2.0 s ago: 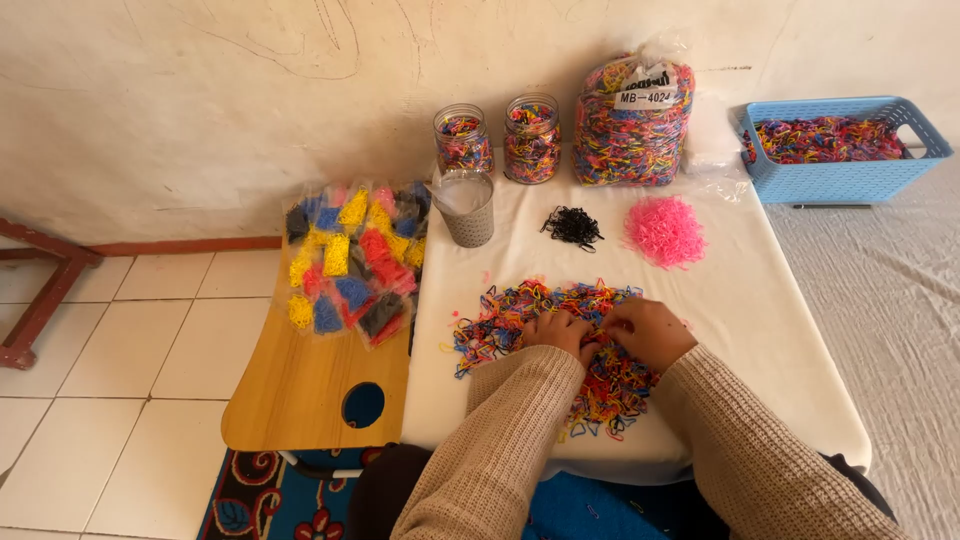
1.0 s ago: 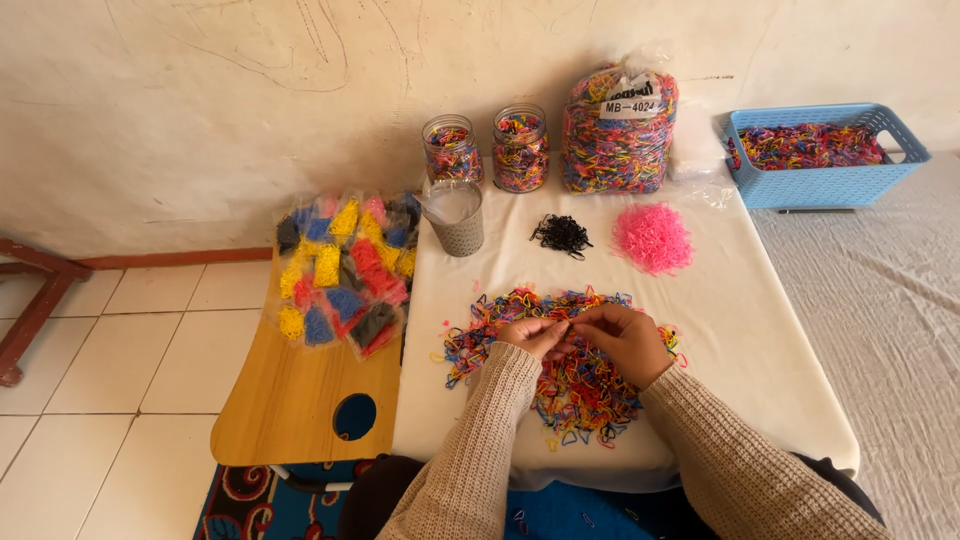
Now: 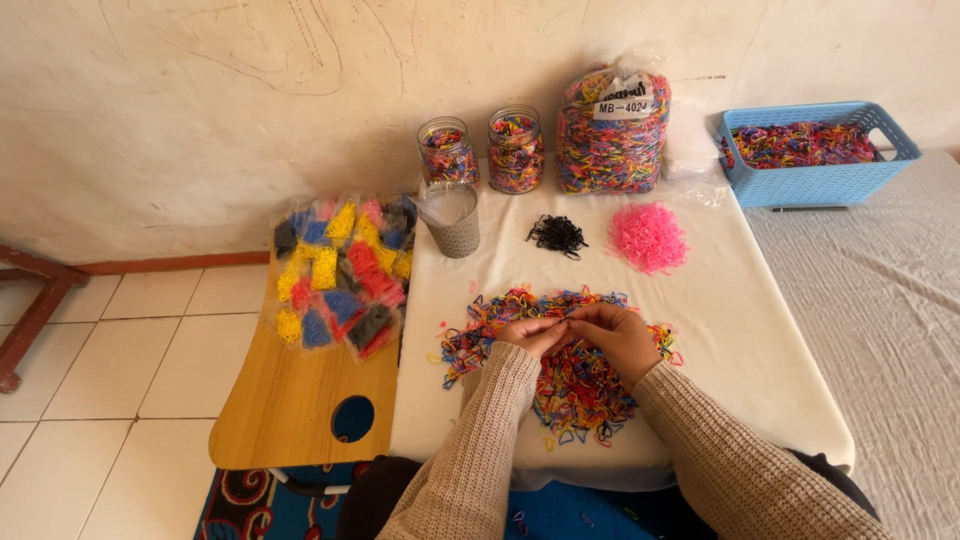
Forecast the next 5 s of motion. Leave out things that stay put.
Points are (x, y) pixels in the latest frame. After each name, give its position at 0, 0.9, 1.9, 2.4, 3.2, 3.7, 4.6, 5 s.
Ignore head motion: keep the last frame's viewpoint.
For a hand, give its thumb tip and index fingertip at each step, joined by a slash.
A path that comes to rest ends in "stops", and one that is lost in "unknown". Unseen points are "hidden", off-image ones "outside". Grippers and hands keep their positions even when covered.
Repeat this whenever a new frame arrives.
small black rubber band: (566, 320) (574, 325) (564, 328) (581, 308) (571, 241) hidden hidden hidden
left hand: (571, 325)/(564, 321) (571, 360)/(569, 361) (562, 333)/(561, 325) (559, 337)/(557, 335) (573, 296)/(567, 286) (567, 368)/(559, 356) (566, 334)/(559, 323) (558, 349)/(557, 335)
right hand: (572, 323)/(570, 316) (584, 326)/(576, 321) (568, 330)/(567, 327) (586, 312)/(582, 304) (577, 248)/(574, 239) (595, 325)/(588, 317) (588, 339)/(587, 327) (581, 335)/(576, 321)

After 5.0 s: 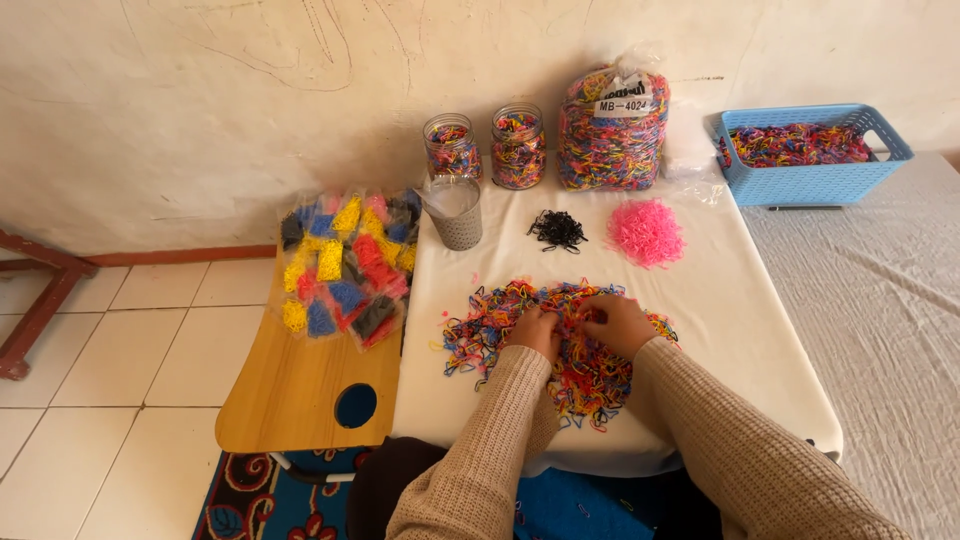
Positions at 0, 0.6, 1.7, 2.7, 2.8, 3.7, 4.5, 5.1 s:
pile of multicolored rubber bands: (567, 348) (563, 347) (557, 342) (547, 347) (548, 345) (563, 342) stops
small black rubber band: hidden hidden hidden hidden hidden (565, 320) (576, 296) (566, 310)
left hand: (558, 338)/(558, 325) (523, 339)/(511, 333) (531, 343)/(528, 305) (518, 370)/(510, 350) (518, 364)/(511, 349) (552, 321)/(546, 315) (559, 322)/(550, 317) (557, 322)/(561, 295)
right hand: (581, 323)/(576, 310) (615, 340)/(630, 314) (574, 330)/(565, 322) (557, 332)/(545, 331) (562, 331)/(551, 326) (580, 313)/(566, 306) (588, 304)/(575, 293) (567, 313)/(563, 312)

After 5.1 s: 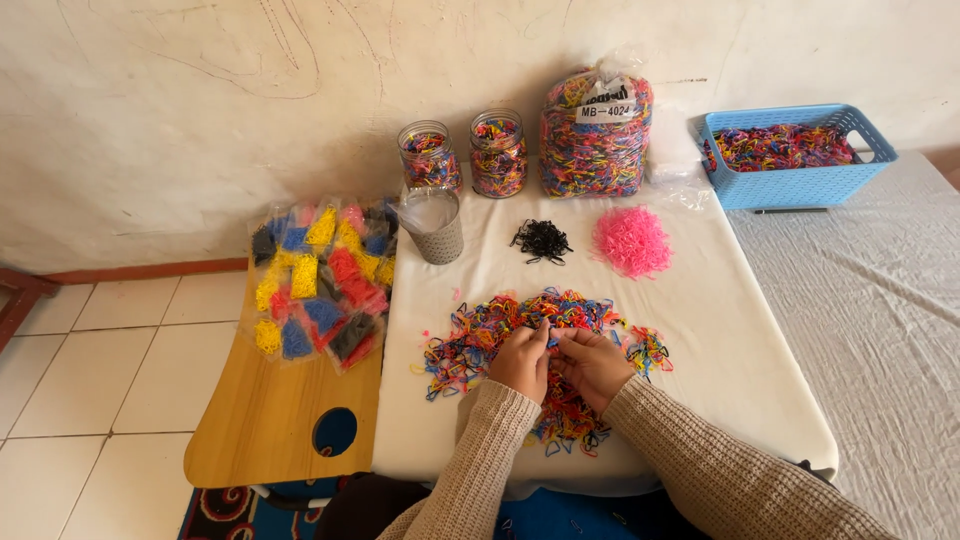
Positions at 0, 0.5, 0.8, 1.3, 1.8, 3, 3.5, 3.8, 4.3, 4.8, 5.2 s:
small black rubber band: (552, 333) (562, 319) (566, 315) (556, 324) (559, 327) hidden hidden hidden hidden hidden hidden
left hand: (543, 348)/(546, 319) (545, 340)/(545, 328) (545, 341)/(546, 334) (557, 338)/(549, 325) (555, 336)/(555, 340) (540, 339)/(542, 343) (534, 342)/(538, 330) (547, 359)/(547, 353) (539, 351)/(534, 342) (533, 360)/(528, 345) (483, 365)/(462, 331)
right hand: (553, 336)/(549, 335) (567, 320)/(565, 323) (570, 316)/(570, 317) (561, 321)/(560, 321) (562, 326)/(561, 323) (538, 214)/(550, 226) (560, 262)/(559, 249) (594, 364)/(587, 350) (575, 359)/(567, 347) (571, 365)/(561, 346) (576, 343)/(569, 330)

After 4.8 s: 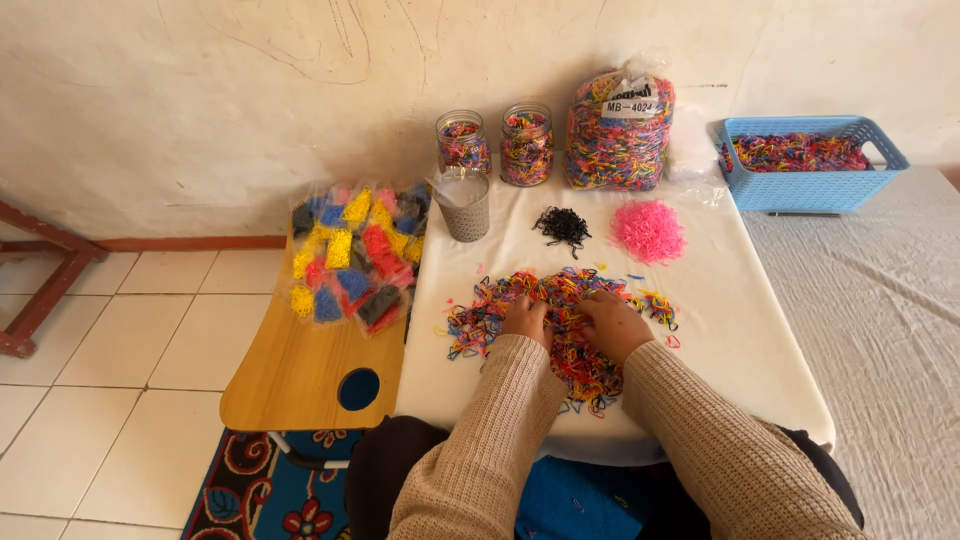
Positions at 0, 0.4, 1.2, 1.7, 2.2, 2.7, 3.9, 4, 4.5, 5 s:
left hand: (547, 326)/(544, 312) (502, 327)/(484, 296) (529, 335)/(528, 327) (549, 335)/(549, 319) (552, 342)/(542, 324) (569, 354)/(570, 342) (514, 328)/(516, 311) (513, 328)/(514, 310) (544, 328)/(546, 335) (553, 319)/(549, 317)
right hand: (583, 328)/(575, 312) (588, 302)/(584, 292) (572, 322)/(564, 312) (637, 303)/(641, 292) (621, 299)/(613, 290) (568, 324)/(583, 304) (593, 326)/(592, 303) (602, 322)/(598, 302) (588, 310)/(585, 303) (599, 300)/(595, 289)

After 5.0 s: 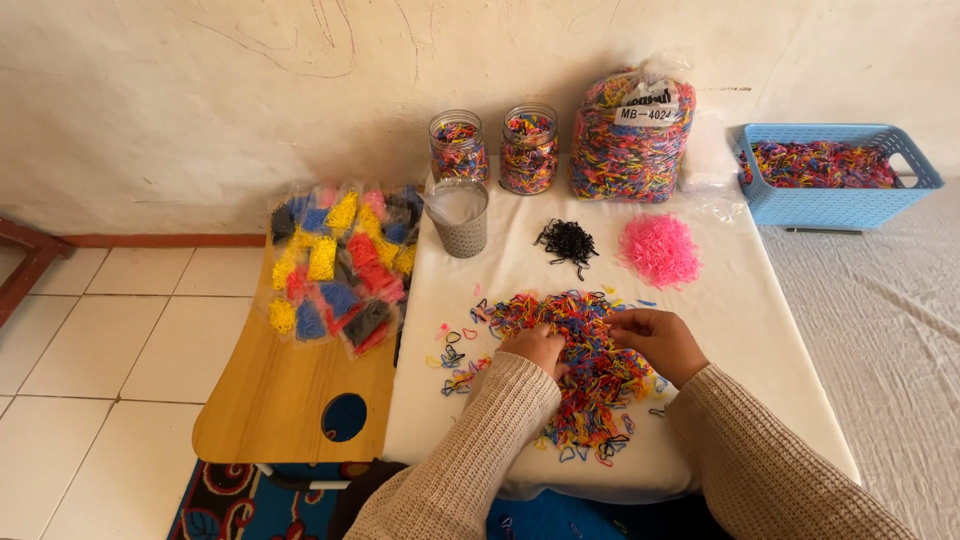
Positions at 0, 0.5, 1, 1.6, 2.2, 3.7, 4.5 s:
left hand: (557, 358)/(553, 354) (553, 345)/(551, 340) (592, 367)/(592, 356) (599, 355)/(591, 343) (607, 344)/(597, 320) (595, 341)/(592, 343) (583, 332)/(583, 330)
right hand: (609, 337)/(604, 324) (605, 341)/(604, 331) (630, 341)/(625, 331) (603, 342)/(604, 339) (607, 321)/(600, 320) (601, 328)/(599, 334) (613, 349)/(616, 347)

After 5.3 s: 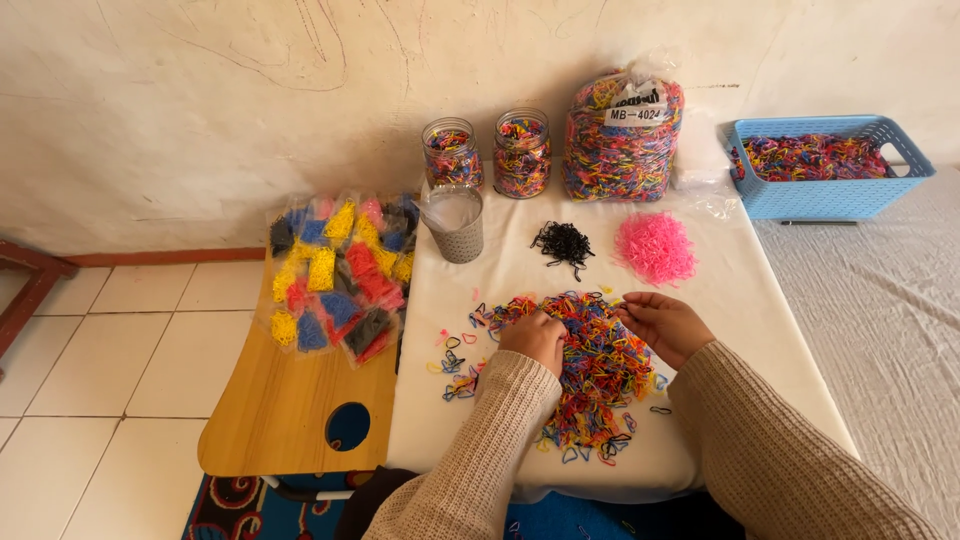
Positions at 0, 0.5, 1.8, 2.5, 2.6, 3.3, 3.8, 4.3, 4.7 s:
left hand: (564, 340)/(561, 337) (568, 340)/(558, 344) (566, 327)/(566, 318) (569, 346)/(574, 336) (584, 356)/(586, 347) (561, 388)/(551, 361) (546, 411)/(560, 363) (522, 356)/(529, 339) (521, 342)/(523, 333)
right hand: (630, 306)/(626, 299) (580, 305)/(588, 293) (587, 301)/(587, 303) (604, 290)/(596, 276) (600, 263)/(597, 252) (628, 294)/(625, 283) (573, 400)/(584, 331) (634, 353)/(636, 319) (658, 329)/(654, 313)

